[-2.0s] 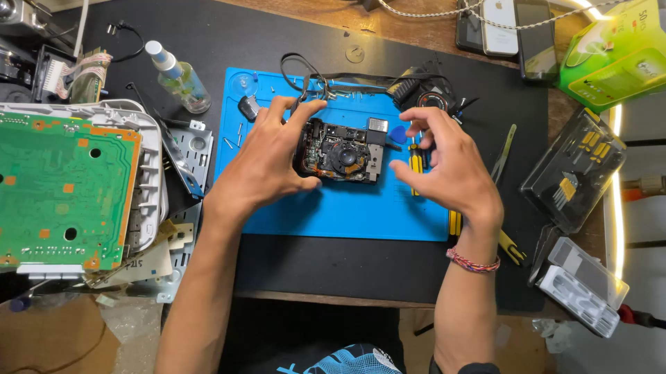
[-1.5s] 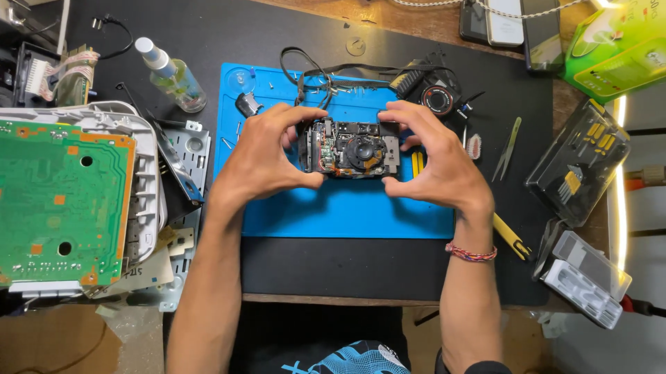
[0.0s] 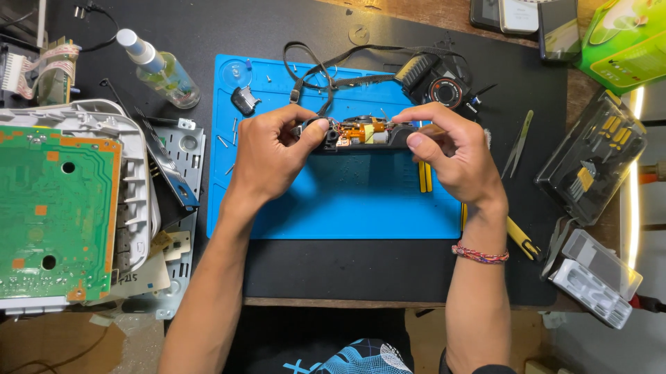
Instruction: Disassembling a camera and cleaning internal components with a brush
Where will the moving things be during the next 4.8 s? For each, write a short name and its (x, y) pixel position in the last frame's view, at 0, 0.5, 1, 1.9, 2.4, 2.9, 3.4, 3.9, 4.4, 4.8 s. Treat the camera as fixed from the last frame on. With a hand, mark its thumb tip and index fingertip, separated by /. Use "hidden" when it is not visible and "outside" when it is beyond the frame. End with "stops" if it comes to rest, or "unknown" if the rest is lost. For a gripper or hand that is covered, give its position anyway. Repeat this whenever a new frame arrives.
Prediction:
black film camera body with exposed internals: (358, 137) (366, 124) (362, 127) (379, 123) (378, 115) (378, 109) (374, 106) (374, 103) stops
left hand: (324, 122)/(320, 124) (317, 123)/(325, 114) (311, 135)/(323, 94) (330, 149)/(325, 80) (339, 137)/(329, 81) (338, 125)/(330, 87) (328, 115)/(325, 89) (336, 117)/(325, 90) (334, 116)/(325, 99) (320, 108)/(318, 95)
right hand: (414, 133)/(397, 112) (424, 118)/(407, 110) (415, 145)/(410, 112) (432, 136)/(433, 96) (446, 119)/(430, 94) (447, 102)/(418, 103) (436, 113)/(411, 108) (404, 144)/(402, 106) (399, 145)/(407, 91) (400, 149)/(408, 88)

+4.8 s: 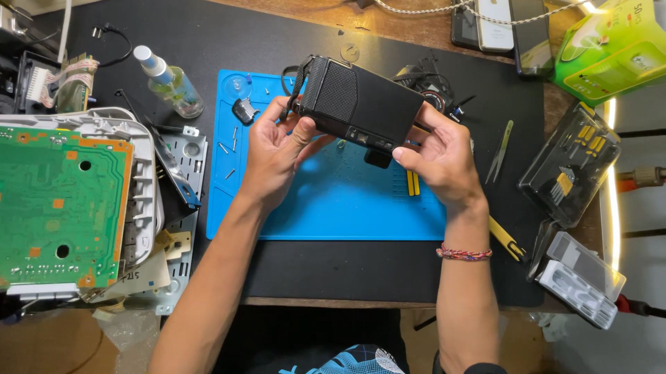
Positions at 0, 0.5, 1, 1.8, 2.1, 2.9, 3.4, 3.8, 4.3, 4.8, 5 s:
black film camera body with exposed internals: (359, 108) (346, 103) (344, 107) (356, 124) (358, 125) (359, 125) (364, 127) (359, 137) (342, 121) (357, 120) (358, 121)
left hand: (313, 114)/(312, 104) (300, 110)/(309, 94) (300, 109)/(316, 90) (308, 116)/(320, 96) (309, 114)/(324, 96) (313, 118)/(316, 83) (323, 124)/(317, 84) (346, 143)/(319, 93) (277, 100)/(292, 87) (299, 112)/(301, 92) (304, 116)/(303, 94)
right hand: (386, 152)/(393, 98) (380, 149)/(414, 80) (368, 164)/(406, 109) (408, 136)/(416, 110) (419, 132)/(421, 113) (417, 138)/(410, 110) (390, 139)/(425, 89) (364, 142)/(395, 83) (390, 154)/(395, 94) (410, 140)/(406, 96) (411, 140)/(408, 97)

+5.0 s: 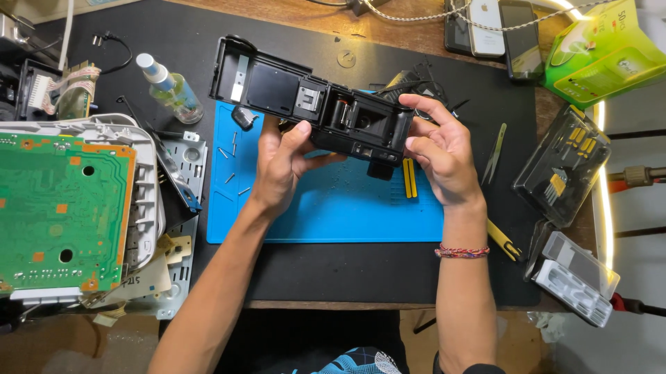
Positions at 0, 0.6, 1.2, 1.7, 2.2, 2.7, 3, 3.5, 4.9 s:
black film camera body with exposed internals: (356, 125) (355, 127) (358, 124) (359, 123) (358, 124) (351, 115) (348, 115) (337, 128) (349, 143)
left hand: (304, 120)/(303, 99) (324, 135)/(307, 110) (325, 132)/(306, 105) (323, 132)/(307, 112) (325, 133)/(304, 101) (310, 127)/(291, 95) (306, 121)/(290, 93) (303, 126)/(298, 94) (318, 154)/(313, 80)
right hand: (408, 143)/(404, 101) (409, 140)/(406, 100) (412, 138)/(408, 100) (413, 138)/(411, 97) (406, 138)/(411, 95) (397, 140)/(403, 107) (388, 149)/(398, 117) (378, 158)/(386, 131) (383, 186)/(411, 102)

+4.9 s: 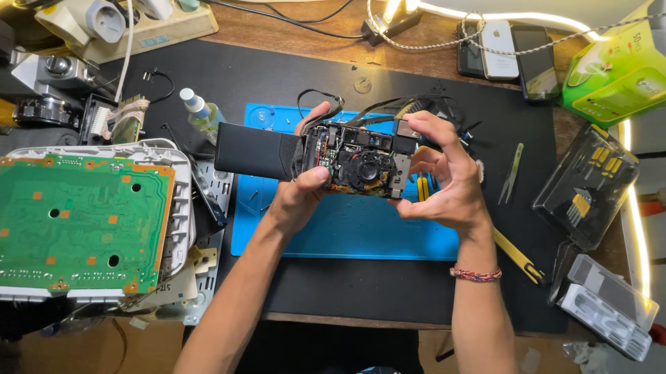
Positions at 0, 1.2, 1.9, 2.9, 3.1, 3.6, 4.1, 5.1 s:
black film camera body with exposed internals: (356, 160) (362, 165) (380, 160) (354, 174) (360, 176) (367, 176) (375, 180) (357, 177)
red toothbrush: hidden (460, 176) (460, 176) (460, 176) (460, 176) (460, 176) (545, 223) (418, 178)
left hand: (326, 170)/(323, 103) (349, 172)/(339, 114) (288, 130)/(292, 132) (336, 162)/(322, 131) (356, 178)/(347, 137) (385, 199)/(386, 169) (380, 197)/(388, 180) (365, 203)/(355, 139)
right hand: (390, 200)/(414, 121) (364, 200)/(372, 124) (378, 191)/(393, 130) (361, 208)/(359, 150) (357, 213)/(360, 149) (467, 188)/(475, 178) (476, 188)/(480, 179) (421, 167)/(418, 164)

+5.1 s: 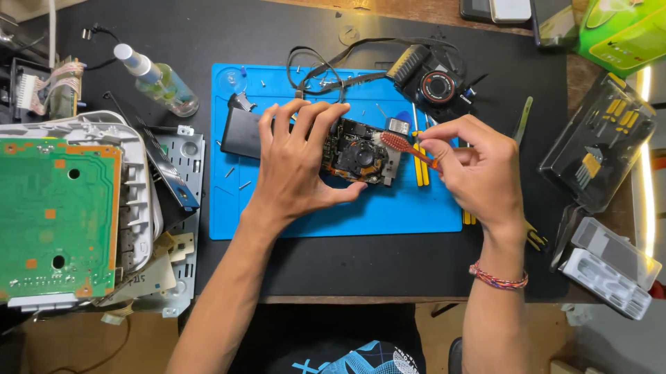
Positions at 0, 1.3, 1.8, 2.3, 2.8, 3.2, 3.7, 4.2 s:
red toothbrush: (429, 159) (423, 144) (457, 126) (474, 105) (486, 147) stops
left hand: (361, 180)/(348, 107) (356, 179)/(351, 119) (369, 175)/(359, 137) (369, 177)/(358, 116) (307, 147)/(307, 95) (304, 143)/(319, 113) (346, 167)/(352, 132) (354, 173)/(351, 138)
right hand: (425, 138)/(421, 134) (425, 144)/(420, 148) (455, 135)/(456, 126) (449, 131)/(446, 119) (360, 174)/(363, 138) (363, 173)/(362, 139) (367, 180)/(373, 139) (377, 172)/(378, 144)

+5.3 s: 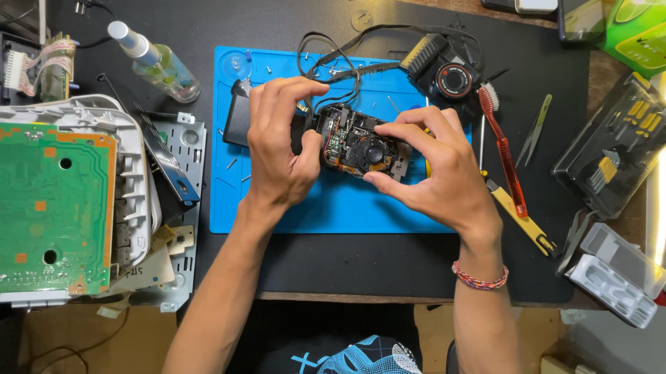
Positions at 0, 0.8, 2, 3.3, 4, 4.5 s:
black camera front cover with lens ring: (444, 74) (444, 74) (448, 78) (439, 85) (447, 72) (498, 83)
left hand: (305, 135)/(323, 93) (308, 136)/(331, 108) (323, 137)/(345, 118) (322, 136)/(346, 125) stops
right hand: (367, 175)/(377, 130) (358, 167)/(363, 141) (450, 115)/(474, 81) (461, 117)/(498, 73) (461, 109)/(467, 86) (550, 89)/(560, 82)

